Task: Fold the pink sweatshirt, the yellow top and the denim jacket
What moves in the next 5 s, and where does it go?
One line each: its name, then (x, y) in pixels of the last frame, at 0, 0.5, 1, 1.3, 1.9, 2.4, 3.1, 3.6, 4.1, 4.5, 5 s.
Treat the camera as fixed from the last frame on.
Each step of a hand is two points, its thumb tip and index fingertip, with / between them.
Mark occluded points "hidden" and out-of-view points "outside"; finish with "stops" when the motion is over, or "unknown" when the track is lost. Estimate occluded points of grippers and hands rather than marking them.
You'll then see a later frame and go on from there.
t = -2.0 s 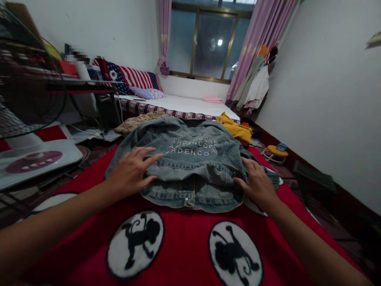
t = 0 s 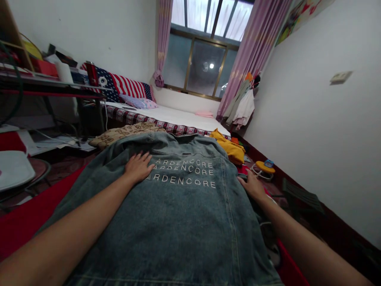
denim jacket: (177, 203) (176, 200) (173, 199) (174, 197) (170, 197) (173, 197) (173, 197) (173, 197) (173, 197) (173, 197) (175, 200)
left hand: (153, 164)/(151, 156) (154, 165)/(150, 156) (154, 165)/(151, 163) (151, 138)/(145, 130) (150, 128)/(151, 125) (142, 167)/(146, 156) (188, 168)/(186, 159) (186, 168)/(184, 160) (182, 166)/(181, 159) (160, 195)/(167, 188) unknown
right hand: (238, 177)/(243, 172) (227, 159)/(229, 155) (195, 166)/(199, 160) (198, 164)/(200, 160) (176, 175)/(176, 164) (193, 161)/(192, 156) (192, 167)/(193, 159) (189, 161)/(189, 153) (185, 175)/(189, 167) (189, 181)/(189, 176) (182, 179)/(173, 176)

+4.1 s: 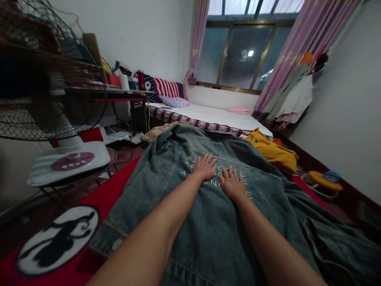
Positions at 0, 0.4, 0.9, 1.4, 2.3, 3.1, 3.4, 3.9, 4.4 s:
denim jacket: (210, 199) (210, 199) (212, 202) (215, 206) (216, 207) (230, 204) (227, 199) (228, 196) (230, 199)
left hand: (217, 167)/(216, 160) (197, 193)/(203, 187) unknown
right hand: (220, 176)/(223, 169) (225, 184)/(224, 178) (220, 182)/(211, 177) (203, 191)/(192, 185) (217, 174)/(217, 158) (224, 169)/(228, 159) (239, 162)/(236, 155) (195, 137)/(198, 127) (206, 122)/(204, 127)

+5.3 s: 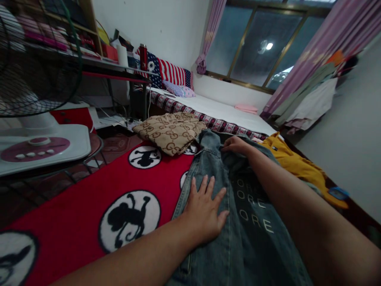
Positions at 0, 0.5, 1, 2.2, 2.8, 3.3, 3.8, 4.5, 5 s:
denim jacket: (238, 224) (241, 224) (232, 233) (248, 257) (239, 237) (238, 235) (250, 253) (243, 246) (247, 253)
left hand: (231, 212)/(226, 188) (230, 212)/(225, 190) (228, 211)/(225, 190) (238, 213)/(237, 198) (231, 213)/(229, 194) stops
right hand: (222, 151)/(225, 152) (220, 144)/(221, 140) (203, 157)/(207, 149) (256, 198)/(256, 191) (297, 188)/(293, 170) (352, 197)/(344, 193) outside (339, 250)/(335, 243) outside/(324, 267)

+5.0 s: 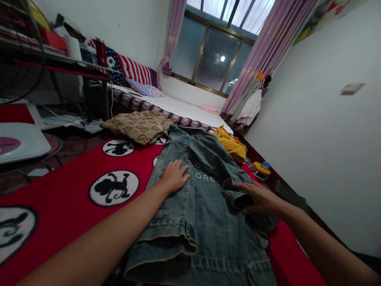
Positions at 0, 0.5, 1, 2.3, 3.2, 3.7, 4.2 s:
denim jacket: (200, 195) (200, 195) (197, 196) (202, 187) (200, 189) (209, 186) (202, 188)
left hand: (189, 175)/(188, 166) (189, 175)/(188, 167) (167, 150)/(170, 146) (186, 130)/(183, 129) (181, 146)/(184, 144) (177, 161)/(179, 150) (184, 158)/(187, 150)
right hand: (243, 205)/(234, 188) (230, 212)/(231, 192) (232, 138)/(221, 149) (145, 241)/(157, 224) (145, 253)/(155, 219) (179, 182)/(183, 199) (172, 187)/(179, 168)

